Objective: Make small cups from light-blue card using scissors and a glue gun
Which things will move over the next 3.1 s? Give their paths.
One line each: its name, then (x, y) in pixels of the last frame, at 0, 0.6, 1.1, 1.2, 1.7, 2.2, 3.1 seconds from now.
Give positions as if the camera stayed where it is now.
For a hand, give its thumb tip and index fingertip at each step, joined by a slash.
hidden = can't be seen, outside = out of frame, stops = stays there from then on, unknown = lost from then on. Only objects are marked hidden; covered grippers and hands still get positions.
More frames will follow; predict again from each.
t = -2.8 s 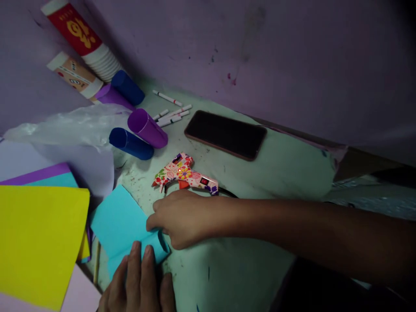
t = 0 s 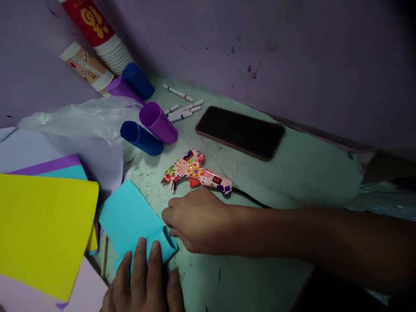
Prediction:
right hand: (175, 234)/(173, 228) (174, 240)/(181, 246) (176, 245)/(184, 247) (175, 246)/(181, 245) (189, 242)/(189, 250) (189, 242)/(187, 252) (179, 243)/(184, 247)

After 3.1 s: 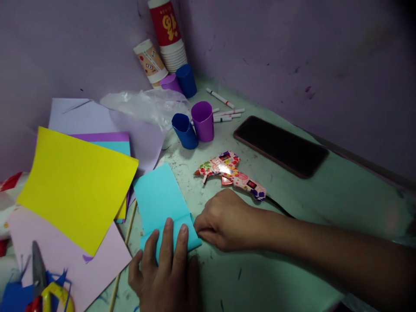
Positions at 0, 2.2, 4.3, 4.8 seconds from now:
light-blue card strip with a rolled end: (164, 209) (174, 219) (160, 234) (149, 244)
right hand: (204, 232)/(206, 237) (220, 226)/(216, 239) unknown

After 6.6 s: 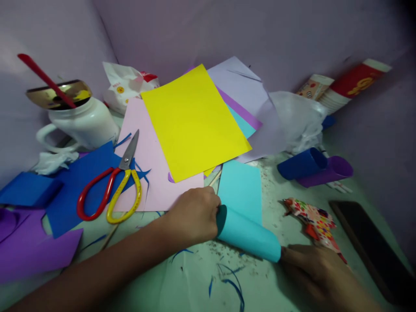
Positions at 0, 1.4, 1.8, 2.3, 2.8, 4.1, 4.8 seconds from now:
light-blue card strip with a rolled end: (243, 212) (243, 212) (242, 209) (242, 207) (246, 207) (292, 215) (277, 222)
left hand: (215, 210)/(214, 218) (212, 213)/(212, 211) (208, 209)/(209, 209) (218, 203)/(209, 200) (221, 205)/(211, 205) (314, 244)/(293, 228) (295, 224)/(273, 221)
right hand: (287, 262)/(286, 277) (286, 264)/(291, 279) (283, 257)/(277, 265) (287, 265)/(269, 254) (281, 265)/(267, 251) (294, 272)/(282, 266) (293, 274)/(282, 271)

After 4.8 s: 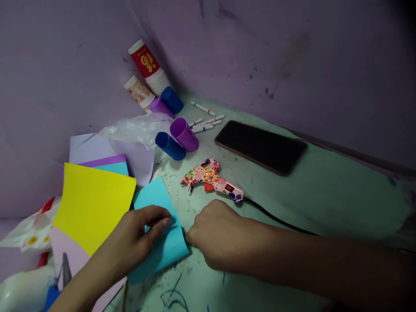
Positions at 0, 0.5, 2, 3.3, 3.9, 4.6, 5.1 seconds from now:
light-blue card strip with a rolled end: (159, 232) (161, 233) (163, 217) stops
floral-patterned glue gun: (210, 177) (210, 177) (207, 174) (206, 219) (216, 209) (203, 218) (199, 218)
left hand: (170, 219)/(172, 224) (170, 217)/(165, 222) (175, 257)/(174, 225) stops
right hand: (207, 250)/(203, 253) (204, 246)/(201, 250) (214, 189)/(219, 180) (239, 238)/(209, 220) (235, 236)/(214, 219) (213, 240)/(206, 233) (215, 241)/(202, 227)

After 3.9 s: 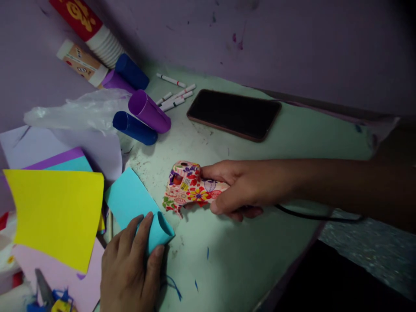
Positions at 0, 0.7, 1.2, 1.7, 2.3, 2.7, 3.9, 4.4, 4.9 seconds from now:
floral-patterned glue gun: (193, 190) (181, 202) (177, 202) (175, 204) (183, 162) (183, 160) (184, 154) stops
right hand: (210, 213)/(189, 201) (188, 223)/(183, 217) (190, 223)/(179, 211) (187, 221)/(183, 214) (183, 178)/(188, 179) unknown

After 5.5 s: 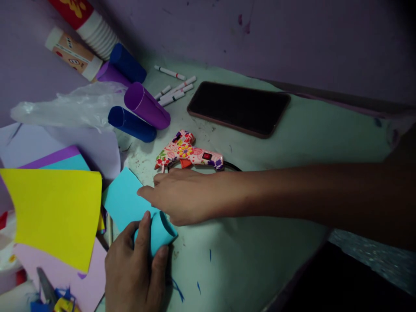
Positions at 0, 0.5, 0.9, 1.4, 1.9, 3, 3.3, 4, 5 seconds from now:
light-blue card strip with a rolled end: (136, 210) (136, 209) (136, 209) (136, 208) (135, 207) (135, 209) (135, 209) (136, 211) (129, 215)
right hand: (163, 208)/(152, 203) (164, 208)/(152, 204) (162, 235)/(146, 225) (200, 235)/(201, 244) (194, 244)/(195, 246) (194, 242)/(195, 245) (198, 238)/(192, 243) (201, 242)/(195, 245) (186, 230)/(176, 233)

